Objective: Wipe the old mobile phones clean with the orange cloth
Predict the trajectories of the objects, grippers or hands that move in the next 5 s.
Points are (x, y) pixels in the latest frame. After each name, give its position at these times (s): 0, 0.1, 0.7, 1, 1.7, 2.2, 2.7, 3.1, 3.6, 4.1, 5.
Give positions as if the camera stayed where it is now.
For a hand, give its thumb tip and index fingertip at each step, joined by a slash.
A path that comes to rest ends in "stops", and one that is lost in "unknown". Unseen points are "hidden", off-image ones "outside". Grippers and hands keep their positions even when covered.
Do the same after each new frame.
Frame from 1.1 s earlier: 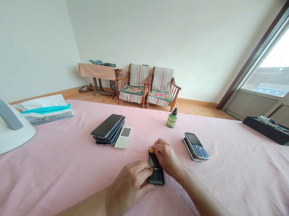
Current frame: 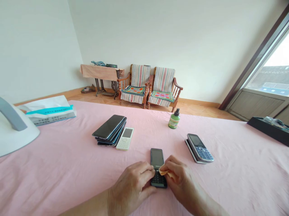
orange cloth: (164, 173) (166, 178) (165, 174) (168, 183) (167, 177) (171, 181) (165, 180) (161, 180) (161, 180) (159, 184) (163, 183)
right hand: (170, 176)/(161, 177) (172, 182)/(162, 182) (170, 178)/(161, 179) (172, 186)/(160, 185) (173, 181)/(162, 181) (176, 183)/(164, 184) (173, 182)/(161, 187) (170, 180)/(160, 188) (169, 179)/(161, 188) (166, 182)/(160, 193) (170, 185)/(159, 189)

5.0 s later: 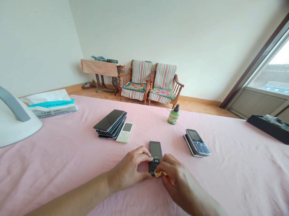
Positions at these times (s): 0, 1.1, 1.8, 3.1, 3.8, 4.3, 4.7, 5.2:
orange cloth: (161, 173) (153, 173) (154, 168) (153, 167) (160, 166) (153, 167) (159, 169) (154, 172)
right hand: (167, 175)/(157, 178) (163, 172)/(153, 176) (163, 169)/(153, 173) (162, 168)/(152, 171) (163, 167)/(154, 168) (161, 167)/(151, 170) (165, 172)/(155, 172) (164, 175)/(153, 176)

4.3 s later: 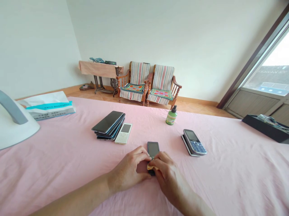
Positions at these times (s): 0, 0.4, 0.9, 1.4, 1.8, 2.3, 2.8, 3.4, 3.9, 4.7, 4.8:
black keypad mobile phone: (154, 158) (154, 158) (154, 158) (155, 158) (155, 157) (153, 155) (148, 153) (148, 153) (148, 152) (149, 155) (149, 155)
orange cloth: (152, 167) (157, 170) (152, 172) (165, 160) (167, 166) (167, 163) (155, 164) (152, 162) (151, 166) (161, 146) (160, 151)
left hand: (148, 177)/(153, 167) (149, 178)/(154, 166) (151, 175)/(154, 166) (149, 179)/(154, 164) (148, 176)/(155, 162) (148, 175)/(153, 162) (147, 167)/(144, 171) (142, 168)/(143, 171) (143, 167)/(145, 170) (142, 168)/(142, 172) (142, 168)/(142, 172)
right hand: (159, 167)/(150, 170) (163, 172)/(153, 173) (162, 175)/(151, 177) (165, 159)/(164, 165) (162, 158)/(162, 165) (160, 156)/(159, 161) (154, 163)/(148, 166) (153, 161)/(145, 161) (153, 165)/(145, 165) (159, 147)/(155, 146) (157, 152)/(152, 151)

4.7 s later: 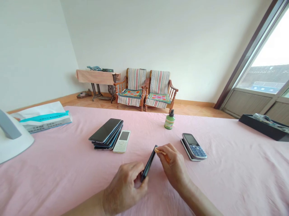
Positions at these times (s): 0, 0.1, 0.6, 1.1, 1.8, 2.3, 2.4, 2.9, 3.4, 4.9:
orange cloth: (161, 153) (160, 158) (158, 153) (158, 153) (151, 167) (159, 147) (159, 148) (153, 161) (162, 163) (161, 149)
left hand: (142, 178)/(143, 182) (142, 177)/(143, 182) (142, 176)/(142, 181) (143, 175)/(142, 180) (142, 174)/(145, 177) (143, 174)/(143, 180) (142, 174)/(142, 180) (142, 174)/(143, 178) (145, 172)/(145, 174) (140, 167)/(142, 168)
right hand: (159, 154)/(154, 153) (157, 159)/(151, 159) (158, 155)/(152, 154) (157, 155)/(152, 155) (152, 165)/(146, 167) (159, 147)/(155, 147) (157, 150)/(154, 151) (154, 162)/(150, 163) (159, 150)/(154, 147) (164, 153)/(159, 156)

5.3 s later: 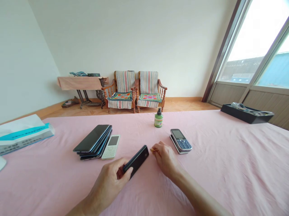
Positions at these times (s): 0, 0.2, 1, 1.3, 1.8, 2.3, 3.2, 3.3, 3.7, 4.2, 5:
black keypad mobile phone: (136, 161) (137, 163) (137, 164) (138, 159) (134, 152) (140, 162) (138, 166) (138, 168) (138, 171) (137, 174) (132, 169)
orange cloth: (154, 151) (152, 150) (149, 154) (156, 145) (145, 164) (152, 168) (150, 172) (150, 174) (149, 177) (152, 179) (141, 181)
left hand: (131, 169)/(131, 173) (132, 168)/(132, 170) (135, 166)/(132, 172) (132, 162)/(131, 166) (130, 160)/(130, 163) (138, 169)/(139, 166) (132, 191)/(137, 150) (131, 192)/(137, 150) (130, 191)/(136, 148) (133, 195)/(140, 148) (132, 194)/(133, 148)
right hand: (156, 151)/(152, 156) (153, 150)/(149, 153) (151, 153)/(148, 155) (154, 145)/(152, 147) (146, 165)/(138, 165) (148, 149)/(149, 152) (144, 151)/(147, 155) (145, 152)/(147, 156) (143, 156)/(144, 158) (142, 157)/(143, 159) (146, 182)/(134, 184)

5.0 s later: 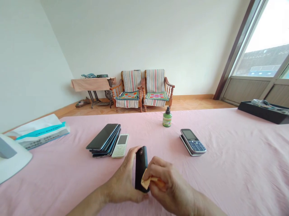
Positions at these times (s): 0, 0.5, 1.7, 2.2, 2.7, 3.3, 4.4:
black keypad mobile phone: (142, 169) (144, 175) (148, 184) (148, 184) (145, 176) (141, 165) (139, 159)
orange cloth: (152, 182) (155, 168) (161, 159) (161, 158) (157, 163) (154, 175) (158, 177)
left hand: (143, 194)/(142, 148) (147, 209)/(148, 152) outside/(150, 153) outside/(149, 152) (150, 210)/(146, 150) (148, 192)/(140, 145) (151, 171)/(136, 142)
right hand: (157, 183)/(145, 185) (159, 172)/(150, 172) (160, 162)/(154, 161) (159, 160)/(155, 159) (156, 165)/(152, 165) (151, 177)/(148, 178) (150, 165)/(149, 167)

